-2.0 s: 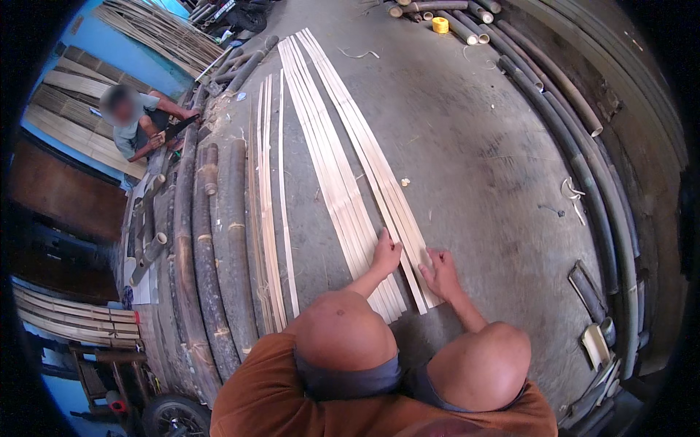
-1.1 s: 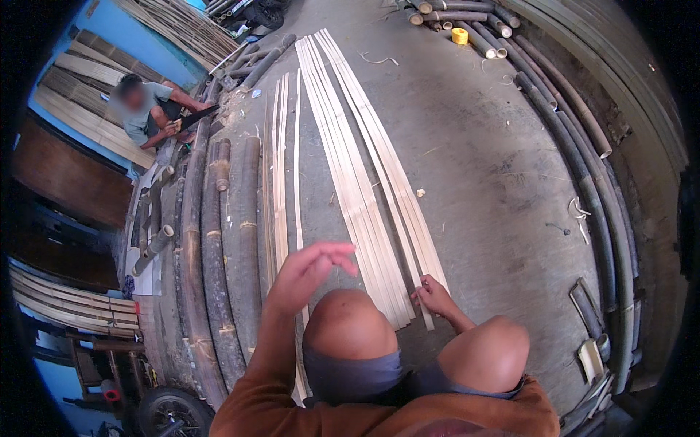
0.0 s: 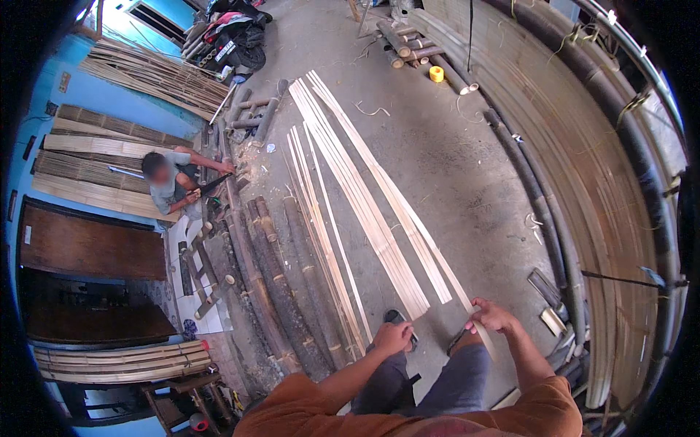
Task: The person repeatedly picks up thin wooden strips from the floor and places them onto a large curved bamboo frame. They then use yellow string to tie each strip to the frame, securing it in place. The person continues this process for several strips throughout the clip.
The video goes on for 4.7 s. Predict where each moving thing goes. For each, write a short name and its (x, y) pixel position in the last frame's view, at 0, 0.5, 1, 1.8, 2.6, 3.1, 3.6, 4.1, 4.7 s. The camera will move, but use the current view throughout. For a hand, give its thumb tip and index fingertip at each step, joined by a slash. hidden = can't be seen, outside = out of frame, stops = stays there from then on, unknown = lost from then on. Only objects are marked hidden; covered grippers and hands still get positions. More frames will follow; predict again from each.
thin pale bamboo strip: (390, 188) (510, 186) hidden hidden hidden hidden hidden hidden hidden
left hand: (412, 329)/(409, 324) (376, 332)/(377, 334) (544, 267)/(535, 256) unknown
right hand: (473, 319)/(470, 312) (554, 357)/(546, 355) unknown

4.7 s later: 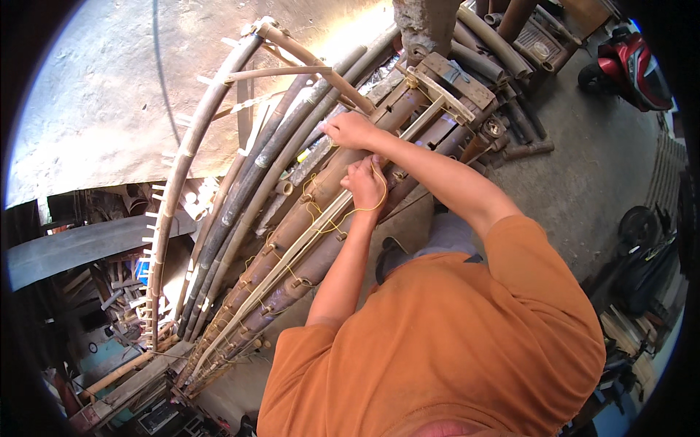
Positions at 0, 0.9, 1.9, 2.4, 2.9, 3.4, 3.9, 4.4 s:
thin pale bamboo strip: (311, 233) (287, 257) stops
yellow string: (372, 175) (380, 161) (376, 157) stops
yellow string: (431, 96) (431, 96) (409, 106) (434, 108) (433, 98) stops
yellow string: (324, 221) (324, 221) (324, 221) (324, 216) (325, 212) (305, 231) (296, 219) (320, 210)
left hand: (376, 160)/(378, 160) (348, 109)/(338, 113) (427, 110)/(426, 113) (376, 48)/(387, 52) (287, 164)/(284, 161) (331, 214)/(325, 214) (327, 222)/(324, 216) (330, 216)/(332, 212)
right hand: (320, 127)/(336, 134) (411, 205)/(419, 209) (376, 85)/(393, 94) (455, 175)/(463, 180) (387, 249)/(385, 245) (274, 258)/(284, 268) (279, 254)/(295, 250) (323, 207)/(331, 206)

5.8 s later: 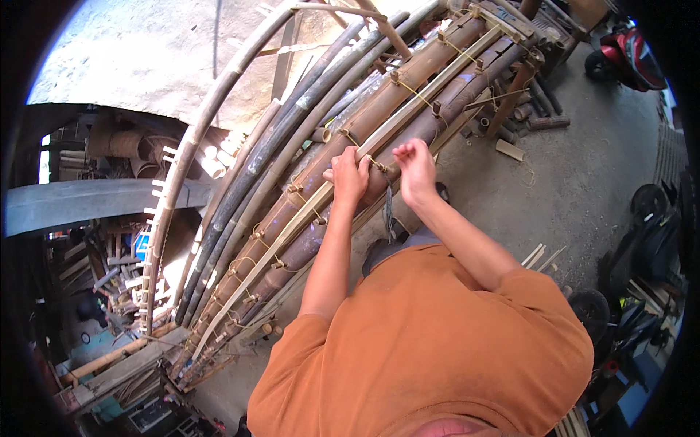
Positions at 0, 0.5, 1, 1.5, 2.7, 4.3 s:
yellow string: (370, 157) (330, 157) (357, 157) (367, 144) stops
left hand: (367, 161)/(359, 154) (352, 159)/(354, 156) (322, 114)/(322, 117) (324, 205)/(317, 197) (255, 190)/(251, 183) (250, 201)/(251, 197)
right hand: (415, 140)/(410, 145) (309, 125)/(327, 140) (379, 215)/(390, 213) (320, 201)/(313, 211) (298, 294)/(302, 293) (293, 301)/(296, 292)

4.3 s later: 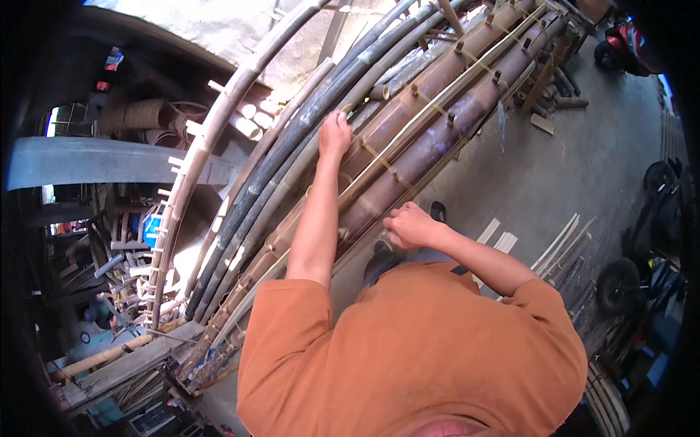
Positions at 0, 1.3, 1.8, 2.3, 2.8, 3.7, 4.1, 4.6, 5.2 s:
yellow string: hidden (298, 246) (305, 224) (337, 222) (329, 211) (329, 211) (329, 211) (329, 211) hidden
yellow string: hidden hidden hidden hidden (297, 260) (254, 248) (289, 250) (292, 245) (292, 245)
yellow string: hidden hidden hidden hidden hidden hidden hidden (255, 296) (240, 292)
left hand: (344, 113)/(340, 115) (328, 212)/(330, 208) (329, 213)/(332, 208) (306, 189)/(316, 187) (275, 197)/(269, 189) (289, 251)/(291, 244) (254, 206)/(263, 205) (247, 272)/(247, 266) (260, 283)/(260, 278)
right hand: (390, 238)/(391, 229) (288, 207)/(309, 218) (246, 140)/(249, 142) (360, 268)/(370, 271) (345, 296)/(342, 275) (247, 259)/(261, 266) (309, 298)/(319, 297) (283, 310)/(280, 308) (224, 278)/(237, 273)

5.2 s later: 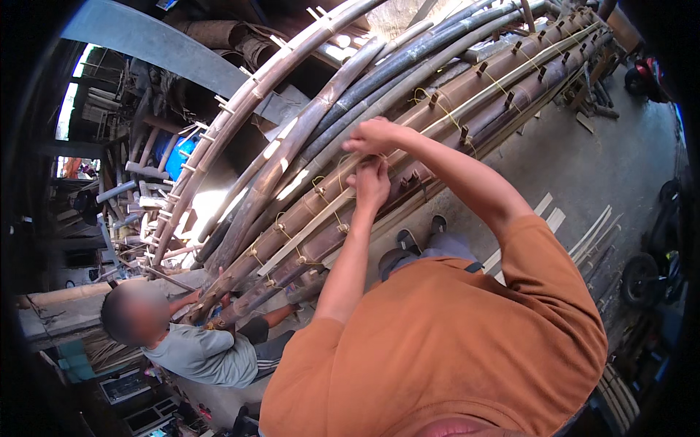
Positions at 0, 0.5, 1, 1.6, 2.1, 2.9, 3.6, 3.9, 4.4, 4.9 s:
yellow string: (370, 162) (389, 166) (389, 167) (389, 167) (389, 167) (389, 167) (389, 167) hidden hidden hidden
yellow string: (331, 208) hidden hidden (338, 211) (313, 212) (334, 214) (334, 208) (334, 208) (334, 208) hidden
yellow string: hidden hidden hidden (296, 238) (296, 238) (298, 240) (299, 242) (299, 239) (248, 262) (262, 246)
left hand: (385, 166)/(384, 162) (360, 118)/(367, 118) (338, 143)/(334, 141) (345, 208)/(339, 200) (335, 206)/(335, 198) (309, 155)/(312, 156) (284, 211)/(280, 205) (298, 246)/(298, 236) (300, 245)/(302, 240) (298, 237)/(304, 236)
right hand: (350, 141)/(363, 144) (404, 227)/(418, 226) (403, 223)/(408, 220) (373, 206)/(367, 214) (299, 184)/(318, 183) (342, 266)/(354, 266) (314, 282)/(311, 289) (332, 248)/(321, 253) (233, 272)/(246, 276) (255, 234)/(272, 247)

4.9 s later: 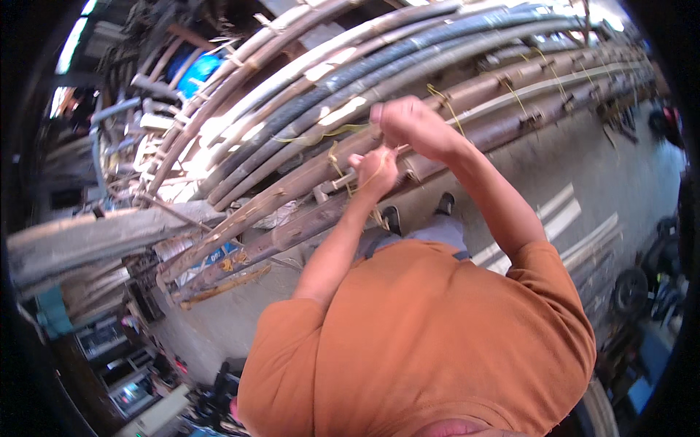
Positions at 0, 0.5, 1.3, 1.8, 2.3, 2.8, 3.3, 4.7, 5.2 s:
thin pale bamboo strip: (506, 247) (506, 247) (506, 247) (506, 247) (506, 247) (506, 247) (511, 249) (662, 149) (602, 79)
yellow string: (361, 147) (395, 158) (402, 149) (402, 149) (402, 149) hidden hidden hidden hidden
yellow string: hidden hidden (313, 206) (309, 199) (349, 187) (445, 207) hidden hidden hidden
left hand: (394, 151)/(394, 153) (371, 92)/(371, 94) (352, 189)/(352, 177) (348, 179)/(351, 183) (329, 122)/(329, 120) (471, 166)/(470, 158) (457, 291)/(457, 277) (566, 172)/(558, 170) (514, 96)/(497, 101)
right hand: (380, 122)/(393, 146) (398, 218)/(408, 219) (291, 200)/(303, 207) (321, 199)/(335, 212) (351, 237)/(363, 244) (498, 216)/(488, 228) (480, 263)/(478, 264) (643, 144)/(641, 137) (585, 116)/(576, 114)

